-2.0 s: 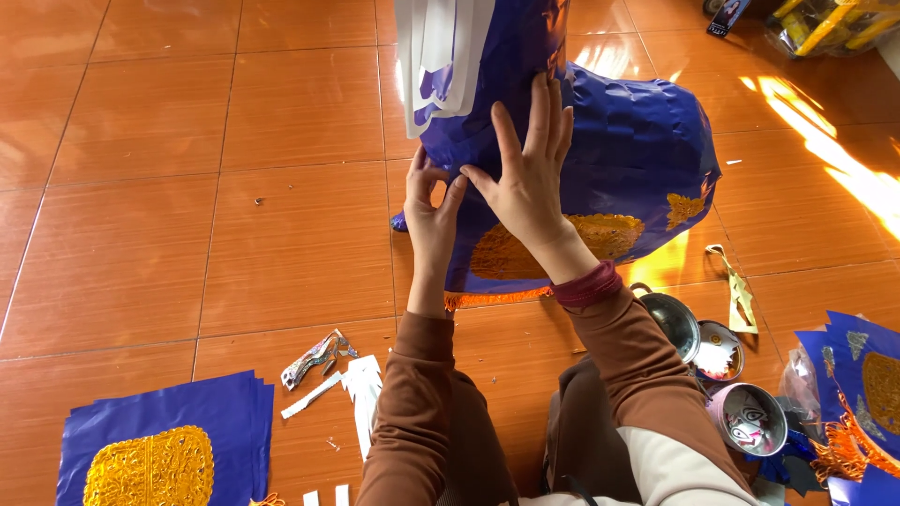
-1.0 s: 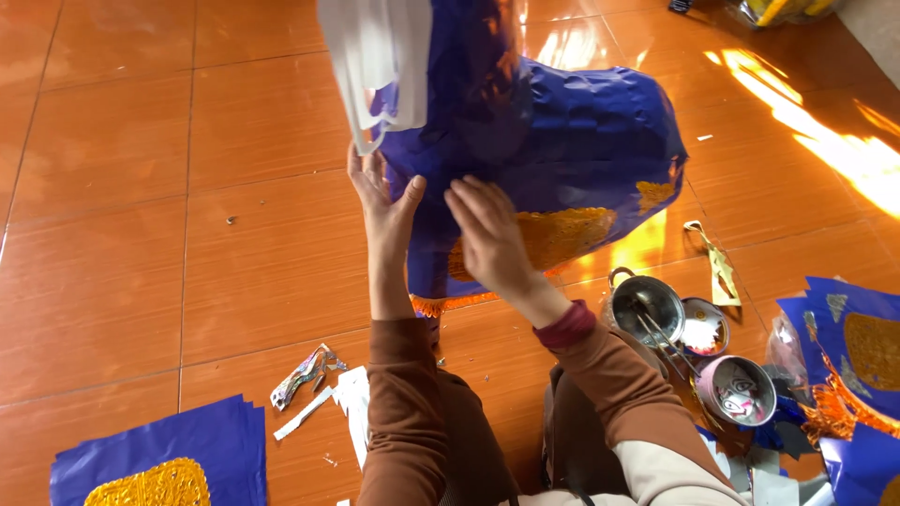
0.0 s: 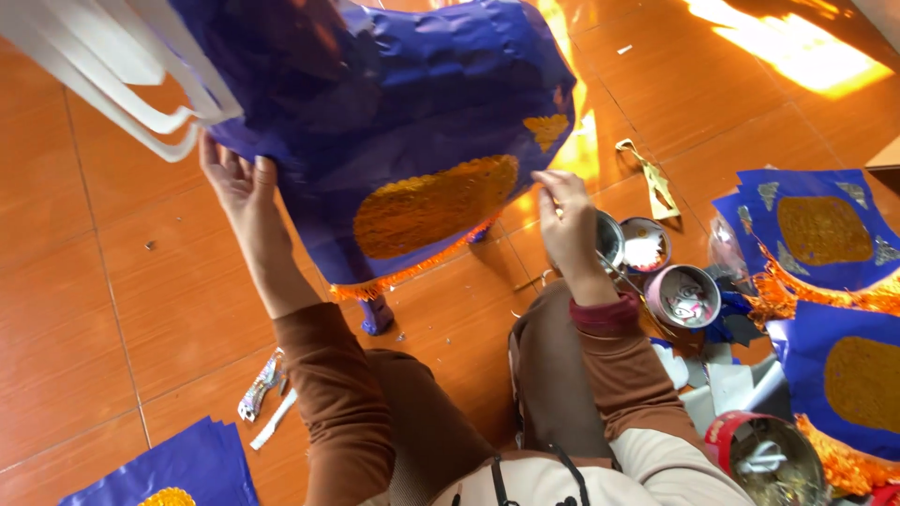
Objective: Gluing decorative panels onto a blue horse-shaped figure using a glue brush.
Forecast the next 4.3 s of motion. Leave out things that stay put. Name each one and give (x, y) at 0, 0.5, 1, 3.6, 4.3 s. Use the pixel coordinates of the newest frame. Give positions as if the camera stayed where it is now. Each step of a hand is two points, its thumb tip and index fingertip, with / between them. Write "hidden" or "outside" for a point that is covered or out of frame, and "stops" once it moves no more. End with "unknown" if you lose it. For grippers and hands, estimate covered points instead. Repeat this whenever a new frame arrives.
yellow paper cutout: hidden hidden outside (456, 245) (441, 258)
left hand: (271, 153)/(205, 131) (222, 328)/(208, 324) outside (352, 417)/(342, 416) (450, 231)/(451, 217)
right hand: (540, 190)/(527, 178) (525, 244)/(519, 228) (517, 241)/(517, 244) (501, 252)/(501, 245) (479, 274)/(468, 248)

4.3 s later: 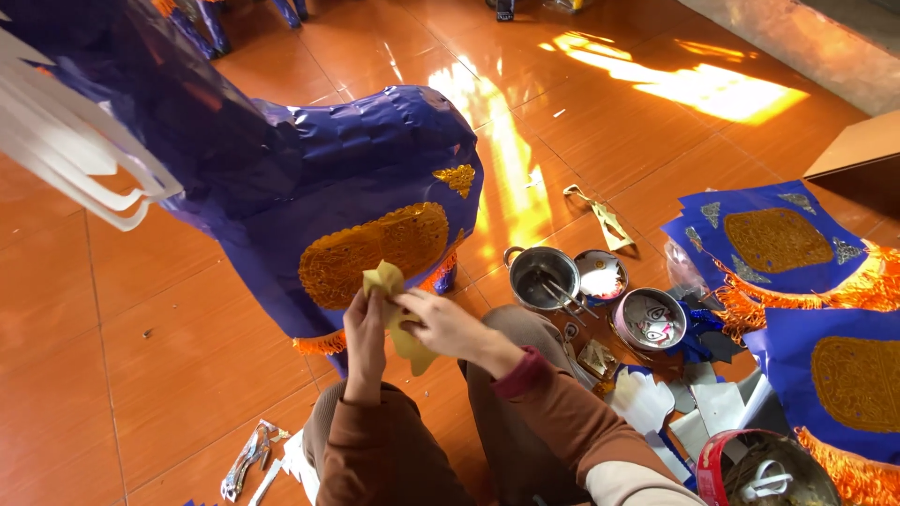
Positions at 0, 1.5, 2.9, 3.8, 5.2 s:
yellow paper cutout: (399, 318) (406, 330) (389, 301) (382, 301) (422, 316)
thin brown glue brush: (560, 297) hidden (431, 311) (419, 334) (423, 267)
left hand: (378, 289)/(381, 277) (355, 300)/(359, 287) (340, 303)/(337, 277) (319, 301)/(324, 283) (358, 297)/(366, 277)
right hand: (402, 323)/(390, 301) (540, 348)/(532, 338) (471, 339)/(453, 328) (462, 356)/(445, 347) (430, 325)/(427, 317)

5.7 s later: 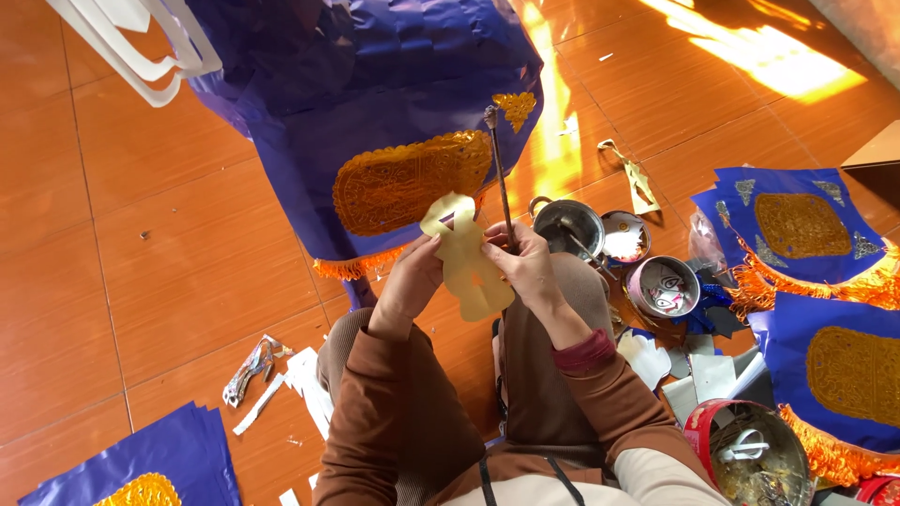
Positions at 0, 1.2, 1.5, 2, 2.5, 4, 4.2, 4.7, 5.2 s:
yellow paper cutout: (465, 259) (418, 226) (421, 217) (430, 219) (438, 225) (431, 228) (430, 231) (429, 240) (411, 241)
thin brown glue brush: (501, 177) (472, 271) (487, 268) (481, 267) (499, 254) (553, 244) (539, 223) (488, 238) (477, 244)
left hand: (433, 241)/(450, 229) (407, 231)/(416, 222) (383, 220)/(414, 208) (413, 227)/(423, 216) (424, 232)/(430, 215) (443, 263)/(433, 238) (442, 263)/(432, 236) (448, 279)/(438, 248) (410, 243)/(403, 224)
right hand: (478, 247)/(484, 236) (520, 308)/(504, 296) (535, 307)/(518, 295) (529, 309)/(514, 296) (538, 295)/(529, 280) (575, 264)/(569, 262) (572, 264)/(562, 252) (540, 263)/(526, 252) (532, 267)/(517, 260)

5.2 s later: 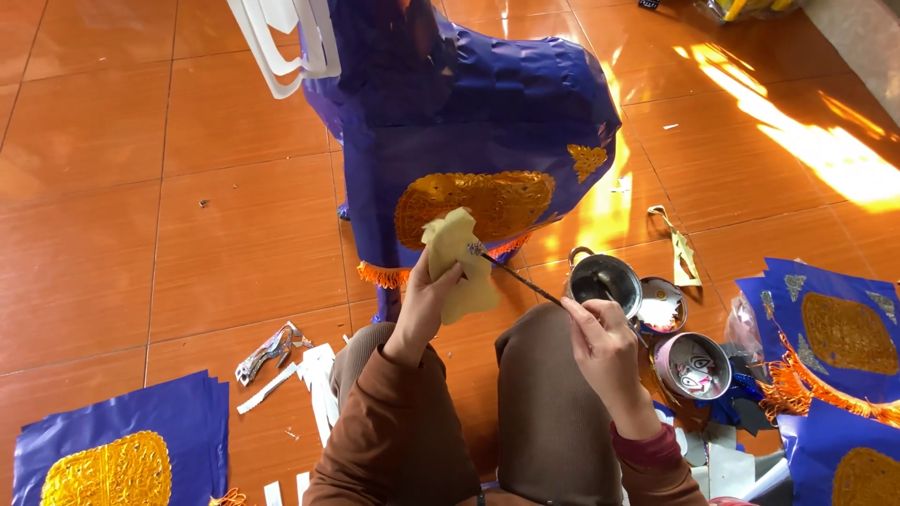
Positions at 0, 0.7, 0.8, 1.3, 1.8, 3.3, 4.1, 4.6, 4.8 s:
yellow paper cutout: (458, 263) (469, 272) (464, 267) (475, 258) (524, 296) (478, 207) (483, 196) stops
thin brown glue brush: (520, 278) (505, 285) (518, 287) (573, 296) (615, 303) stops
left hand: (457, 264)/(454, 245) (449, 257)/(458, 247) (446, 255)/(455, 246) (470, 291)/(468, 267) (489, 343)/(505, 310) (444, 181)/(476, 155) (451, 185)/(469, 168) (460, 223)/(474, 219) (450, 237)/(462, 231)
right hand: (573, 312)/(559, 302) (569, 317)/(551, 307) (590, 311)/(578, 300) (581, 294)/(579, 276) (511, 291)/(511, 269) (489, 187)/(494, 185) (503, 178)/(495, 166) (481, 216)/(466, 218) (477, 227)/(464, 227)

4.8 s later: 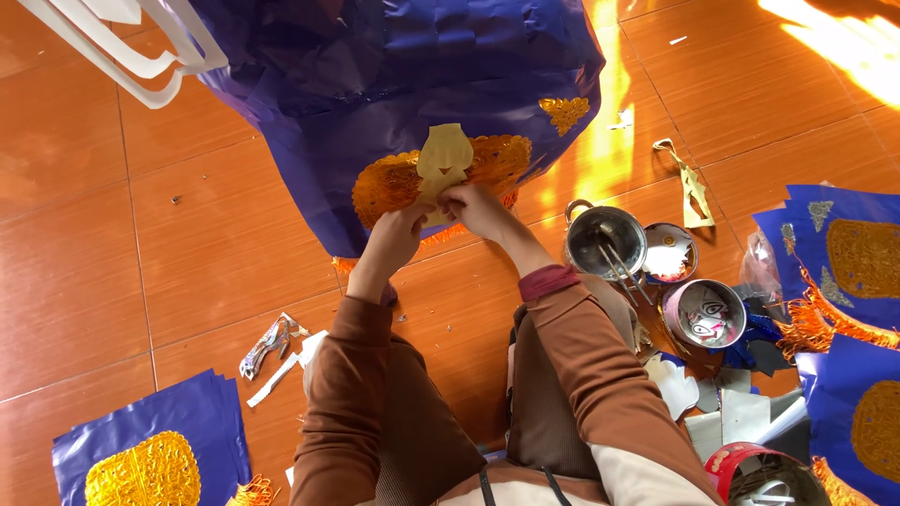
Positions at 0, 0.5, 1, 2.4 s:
left hand: (420, 220)/(433, 211) (402, 239)/(415, 223) (382, 251)/(389, 249) (296, 210)/(306, 212)
right hand: (450, 204)/(436, 205) (439, 225)/(424, 224) (441, 228)/(425, 225) (549, 171)/(558, 143)

